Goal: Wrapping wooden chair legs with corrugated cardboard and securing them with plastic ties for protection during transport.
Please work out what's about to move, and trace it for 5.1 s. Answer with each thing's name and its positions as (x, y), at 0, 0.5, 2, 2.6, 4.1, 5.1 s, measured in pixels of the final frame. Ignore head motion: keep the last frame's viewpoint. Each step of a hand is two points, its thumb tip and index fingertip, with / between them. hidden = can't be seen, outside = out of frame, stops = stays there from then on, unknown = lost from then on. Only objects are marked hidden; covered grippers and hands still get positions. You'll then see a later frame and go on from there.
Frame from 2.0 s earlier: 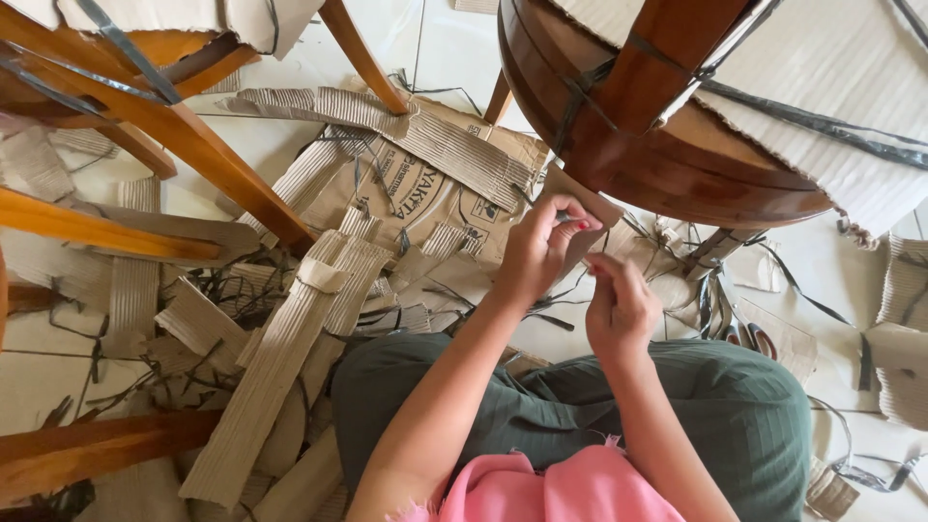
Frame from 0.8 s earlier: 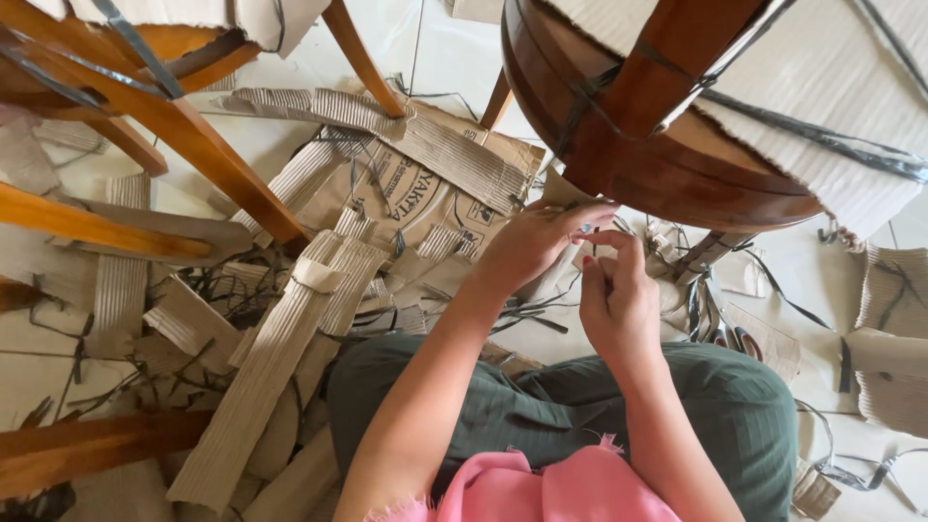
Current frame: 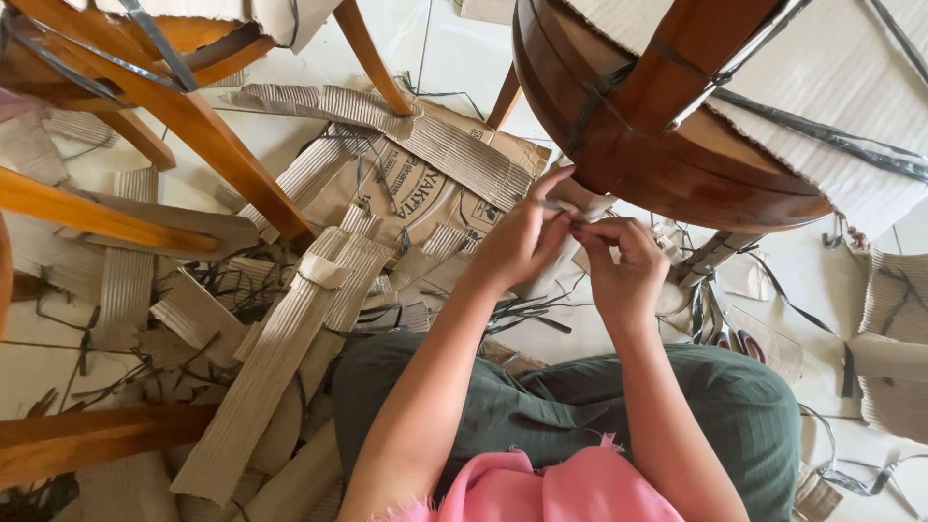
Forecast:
black plastic tie: (573, 216) (569, 218) (552, 201) (551, 213) (559, 197) (573, 203)
left hand: (567, 224)/(572, 226) (560, 186)/(579, 138) (563, 217)/(562, 210) (524, 196)/(534, 198) (565, 196)/(568, 198) (574, 206)/(575, 206)
right hand: (578, 231)/(585, 228) (587, 230)/(557, 221) (570, 213)/(557, 210) (584, 236)/(581, 239) (605, 210)/(598, 224) (585, 219)/(586, 215)

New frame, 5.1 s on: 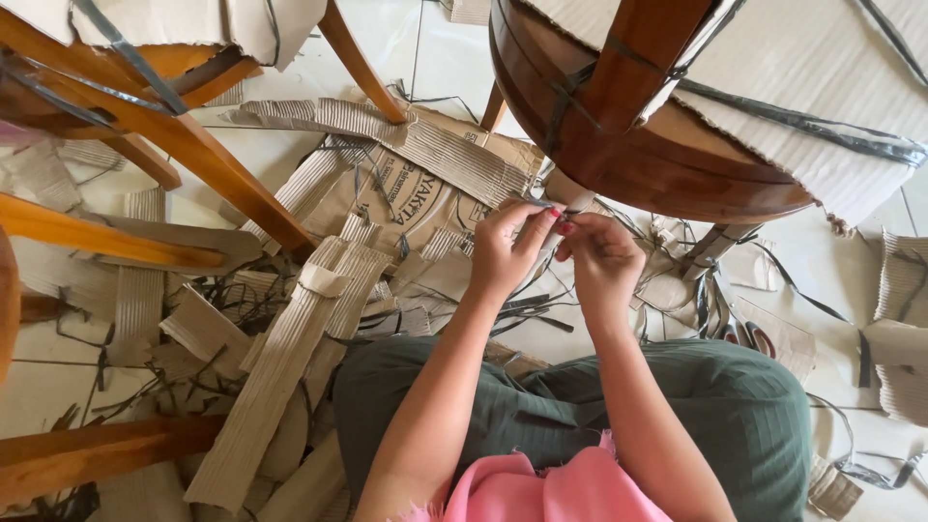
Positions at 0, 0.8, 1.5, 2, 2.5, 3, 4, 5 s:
black plastic tie: hidden hidden hidden hidden (535, 309) (536, 305) (550, 303) (598, 228)
left hand: (556, 214)/(557, 214) (547, 234)/(560, 195) (556, 224)/(538, 193) (538, 196)/(526, 195) (516, 306)/(507, 278) (532, 321)/(542, 300) (514, 300)/(510, 310) (484, 215)/(486, 262)
right hand: (570, 226)/(571, 222) (573, 222)/(568, 224) (563, 228)/(569, 221) (584, 238)/(583, 231) (546, 333)/(558, 305) (548, 319)/(541, 310) (589, 316)/(586, 314) (634, 270)/(639, 268)

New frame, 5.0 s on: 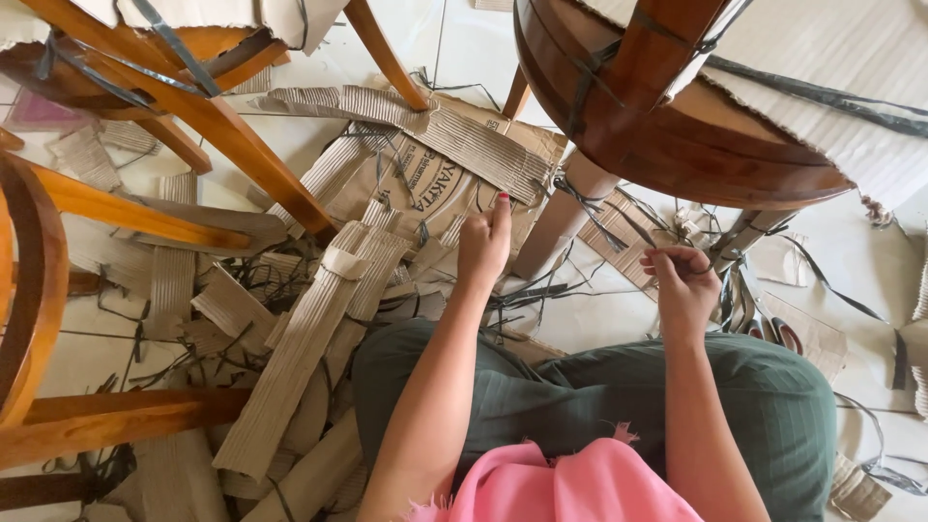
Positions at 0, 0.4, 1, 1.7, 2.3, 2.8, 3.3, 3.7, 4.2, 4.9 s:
black plastic tie: (621, 215) (570, 206) (563, 207) (566, 243) (561, 245) (551, 249) (551, 243) (554, 233) (566, 234) (568, 236)
left hand: (504, 199)/(506, 246) (534, 206)/(533, 224) (519, 204)/(523, 199) (563, 255)/(571, 253) (549, 257)/(557, 257) (543, 259)/(546, 260) (547, 243)/(543, 236) (536, 219)/(530, 220) (557, 224)/(543, 216) (569, 237)/(562, 230)
right hand: (657, 256)/(661, 254) (622, 221)/(620, 214) (597, 231)/(598, 229) (565, 263)/(555, 259) (565, 251)/(564, 247) (561, 237)/(564, 246) (563, 259)/(557, 273) (567, 260)/(572, 266) (569, 245)/(576, 256) (565, 260)/(566, 274)

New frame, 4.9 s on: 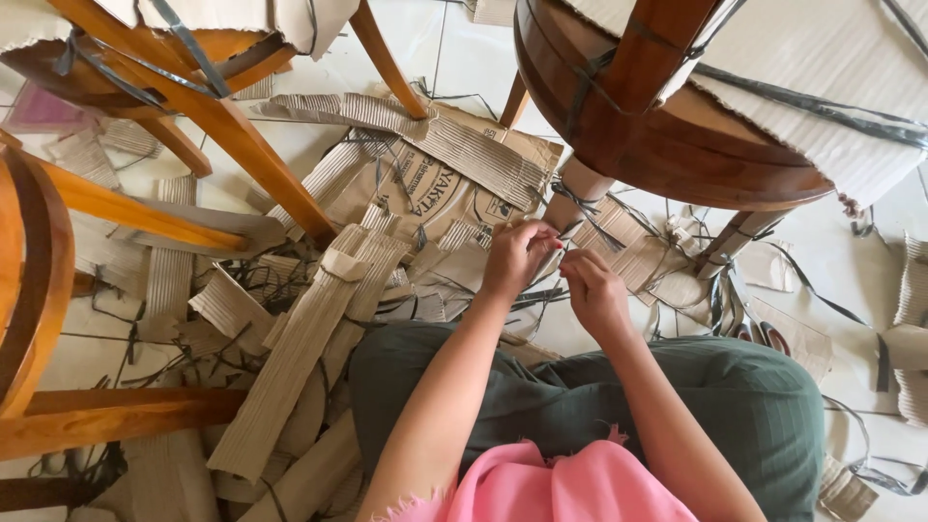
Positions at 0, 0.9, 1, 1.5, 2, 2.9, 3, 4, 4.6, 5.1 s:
black plastic tie: (563, 241) (550, 232) (552, 234) (549, 235) (546, 230) (556, 241) stops
black plastic tie: hidden hidden hidden hidden hidden hidden hidden (508, 321) (561, 288) (568, 292)
left hand: (564, 241)/(557, 234) (545, 241)/(541, 220) (545, 243)/(540, 216) (550, 248)/(539, 216) (545, 245)/(524, 210) (534, 235)/(521, 231) (534, 227)/(518, 227) (515, 297)/(523, 285) (532, 286)/(534, 294) (531, 285)/(535, 298)
right hand: (561, 263)/(562, 276) (556, 240)/(556, 242) (557, 238)/(556, 240) (557, 247)/(551, 243) (554, 245)/(552, 243) (561, 253)/(565, 250) (566, 254)/(569, 252) (514, 330)/(522, 328) (589, 297)/(586, 295) (626, 272)/(620, 285)

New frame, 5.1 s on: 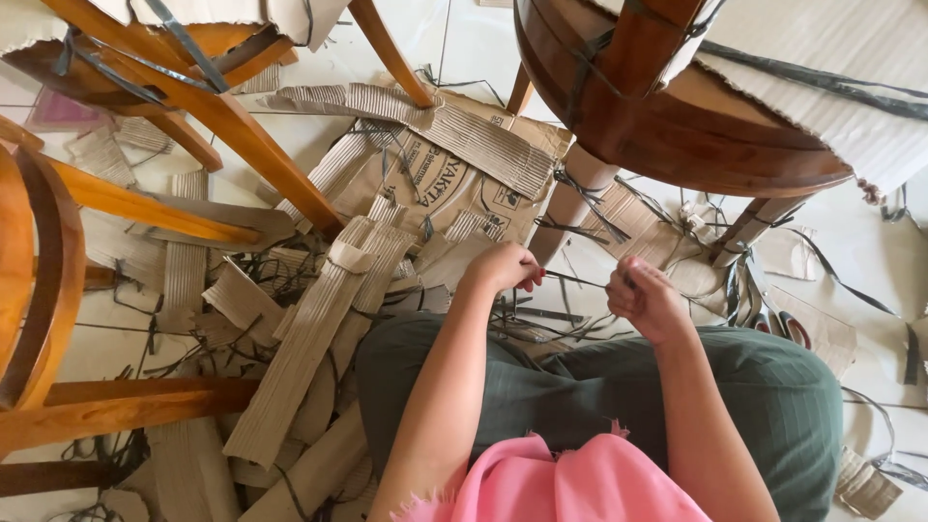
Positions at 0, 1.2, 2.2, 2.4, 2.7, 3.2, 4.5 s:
black plastic tie: (574, 280) (586, 231) (558, 238) (555, 241) (555, 253) (553, 274) (538, 255)
left hand: (536, 273)/(541, 286) (524, 234)/(518, 205) (531, 240)/(536, 234) (522, 242)/(525, 235) (521, 269)/(523, 275) (548, 274)/(543, 277) (538, 254)/(533, 239)
right hand: (633, 258)/(627, 272) (645, 242)/(641, 236) (591, 232)/(582, 233) (582, 230)/(578, 230) (581, 262)/(579, 254) (558, 292)/(553, 291) (544, 274)/(541, 274)

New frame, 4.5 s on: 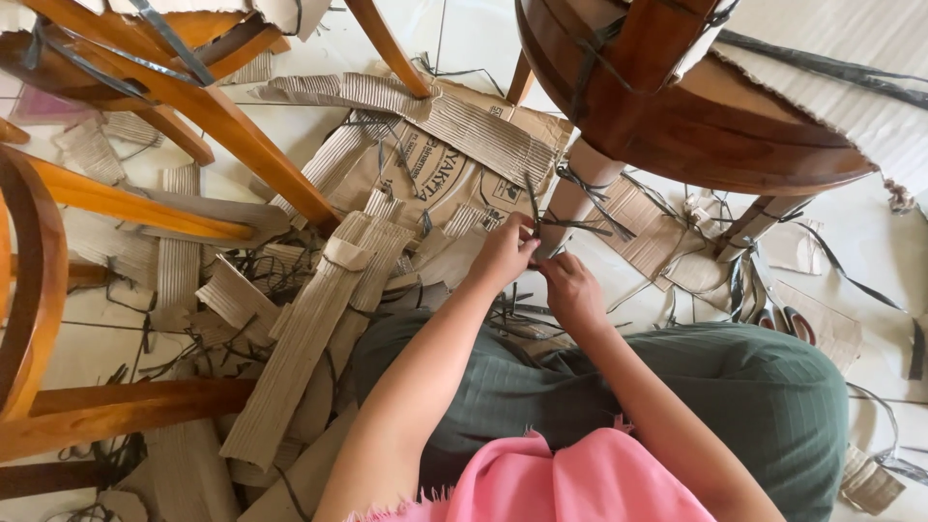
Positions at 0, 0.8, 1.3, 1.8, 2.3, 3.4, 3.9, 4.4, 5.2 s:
black plastic tie: (536, 246) (539, 250) (526, 243) (547, 244) (555, 249) (555, 260) (555, 264) (555, 259) (550, 251)
left hand: (537, 245)/(532, 229) (500, 224)/(509, 228) (495, 217)/(499, 211) (474, 189)/(508, 201) (544, 246)/(539, 228) (550, 263)/(545, 252) (557, 256)/(541, 251) (552, 261)/(542, 251) (546, 259)/(542, 255)
right hand: (543, 266)/(539, 266) (558, 268)/(559, 271) (541, 280)/(543, 284) (567, 271)/(564, 275) (557, 278)/(567, 280) (561, 280)/(561, 284) (571, 264)/(568, 265) (560, 269)/(558, 273) (559, 264)/(558, 259)

